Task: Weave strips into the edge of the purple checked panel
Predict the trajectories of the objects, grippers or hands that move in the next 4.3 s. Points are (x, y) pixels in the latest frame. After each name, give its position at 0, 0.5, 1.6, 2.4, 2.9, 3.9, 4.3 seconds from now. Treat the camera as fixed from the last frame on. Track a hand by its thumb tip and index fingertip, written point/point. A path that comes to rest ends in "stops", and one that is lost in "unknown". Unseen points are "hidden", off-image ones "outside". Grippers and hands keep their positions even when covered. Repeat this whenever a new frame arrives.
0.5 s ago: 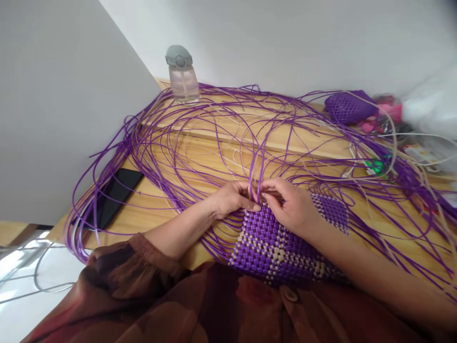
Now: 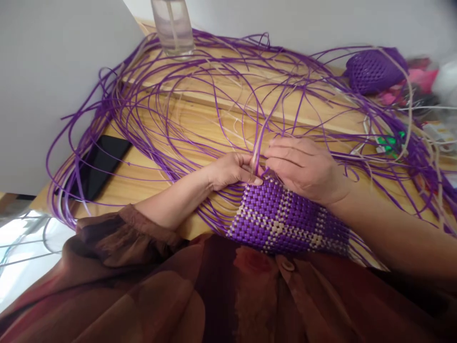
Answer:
purple checked woven panel: (289, 219) (290, 218) (290, 219) (298, 214) stops
long beige plastic strip: (350, 160) (353, 167) (359, 154) (366, 150) (365, 154) (299, 139) (324, 141)
purple plastic strip: (263, 141) (277, 181) (267, 179) (265, 171) (265, 174) (264, 173) (267, 170)
left hand: (265, 185)/(263, 177) (264, 187)/(255, 187) (271, 177)/(264, 180) (279, 187)/(273, 182) (279, 185)/(273, 178) (277, 184)/(275, 173) (279, 182)/(268, 174)
right hand: (274, 170)/(262, 172) (267, 171)/(270, 175) (258, 169)/(258, 169) (261, 170)/(261, 175) (262, 166)/(260, 170) (251, 160)/(259, 163) (267, 169)/(283, 173)

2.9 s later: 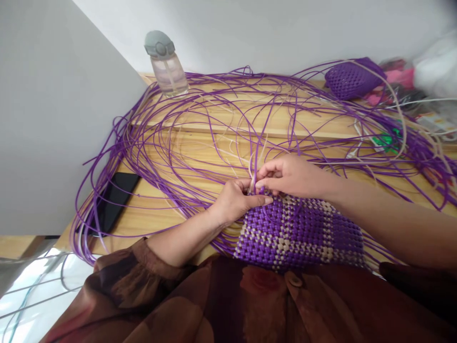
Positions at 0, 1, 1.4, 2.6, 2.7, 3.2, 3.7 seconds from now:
long beige plastic strip: (350, 164) (288, 156) (311, 155) (282, 161) (282, 161) (283, 188) (308, 184)
purple plastic strip: (262, 191) (262, 190) (264, 186) (268, 199) (269, 200) (267, 201) hidden
left hand: (276, 201)/(271, 194) (275, 200)/(272, 188) (276, 198)/(265, 191) (274, 189)/(263, 194) (274, 189)/(263, 195) (271, 190)/(261, 197) (272, 191)/(259, 197)
right hand: (259, 184)/(257, 187) (248, 179)/(255, 180) (265, 185)/(280, 187) (270, 193)/(277, 197) (272, 192)/(281, 197) (289, 192)/(288, 187) (309, 217)/(286, 208)

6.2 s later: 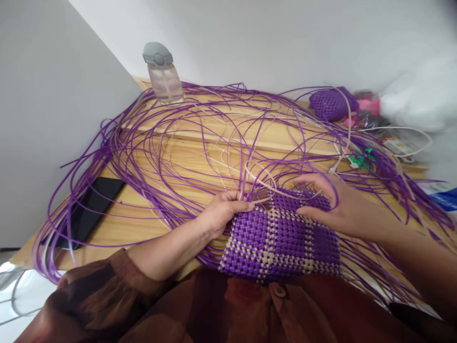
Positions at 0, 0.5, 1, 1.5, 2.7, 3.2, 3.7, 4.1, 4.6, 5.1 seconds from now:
purple checked woven panel: (283, 235) (283, 240) (282, 233) (277, 247) (273, 244) (278, 240) (276, 240) (280, 236) (280, 236) (280, 229)
long beige plastic strip: (300, 195) (406, 187) (311, 171) (297, 181) (255, 205) (297, 105) (199, 147) (177, 165) (169, 164) (177, 159)
left hand: (257, 208)/(252, 206) (255, 208)/(249, 208) (257, 207)/(248, 208) (257, 208)/(248, 206) (255, 208)/(252, 203) (252, 205)/(249, 204) (257, 207)/(252, 205) (258, 207)/(256, 205) (256, 205)/(251, 196) (252, 203)/(249, 198)

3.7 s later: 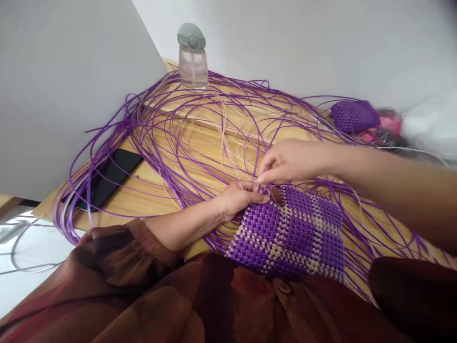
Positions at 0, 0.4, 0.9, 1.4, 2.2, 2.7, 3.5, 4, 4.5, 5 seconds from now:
purple checked woven panel: (289, 233) (292, 231) (293, 230) (295, 224) (295, 227) (298, 228) (303, 233) (300, 229) stops
long beige plastic strip: (225, 133) (201, 147) (195, 145) (203, 140) (206, 148) (196, 158) (212, 150) (205, 152) stops
purple plastic strip: hidden hidden hidden (260, 192) (265, 193) stops
left hand: (274, 200)/(267, 198) (274, 200)/(270, 199) (273, 198)/(267, 190) (270, 195)/(265, 191) (261, 182)/(256, 196) (246, 189)/(238, 206) (275, 192)/(263, 190) (273, 199)/(258, 194) (274, 200)/(259, 197) (274, 199)/(261, 197)

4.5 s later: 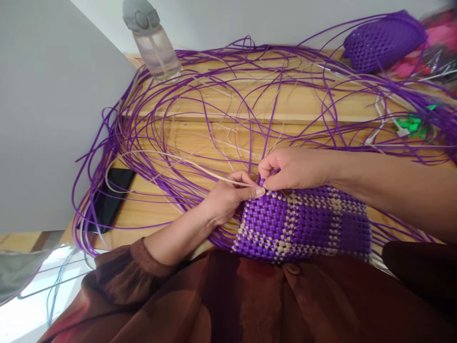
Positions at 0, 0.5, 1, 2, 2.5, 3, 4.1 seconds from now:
purple checked woven panel: (303, 224) (302, 223) (294, 221) (291, 222) (292, 228) (295, 220) (293, 225)
purple plastic strip: (263, 182) (263, 182) (260, 196) (261, 208) (264, 201) (276, 129) (274, 131)
left hand: (268, 193)/(253, 190) (267, 191)/(254, 190) (268, 192)/(252, 188) (264, 189)/(250, 189) (266, 188)/(250, 190) (265, 187)/(251, 190) (257, 194)/(255, 176)
right hand: (268, 188)/(271, 187) (268, 188)/(273, 188) (270, 211)/(265, 206) (263, 218)/(274, 225) (257, 174)/(267, 181) (270, 128)/(280, 133) (280, 110)/(283, 120)

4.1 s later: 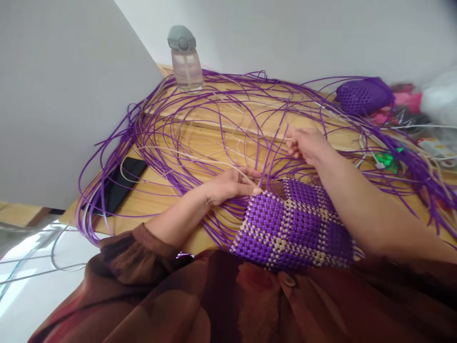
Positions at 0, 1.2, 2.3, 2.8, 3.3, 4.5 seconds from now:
purple checked woven panel: (294, 226) (295, 227) (292, 232) (291, 234) (293, 231) (292, 235)
long beige plastic strip: (193, 158) (327, 157) (342, 158) (339, 164) (339, 161) (262, 158)
purple plastic strip: (280, 148) (266, 164) hidden hidden hidden hidden
purple plastic strip: (266, 162) (260, 164) (261, 185) (268, 208) (264, 195) (269, 207)
left hand: (266, 195)/(263, 182) (266, 202)/(259, 193) (270, 202)/(258, 191) (272, 203)/(263, 190) (270, 199)/(256, 180) (268, 200)/(256, 189)
right hand: (287, 132)/(288, 140) (391, 90)/(418, 103) (265, 187)/(273, 195) (255, 187)/(259, 192) (261, 186)/(261, 189) (264, 197)/(269, 201)

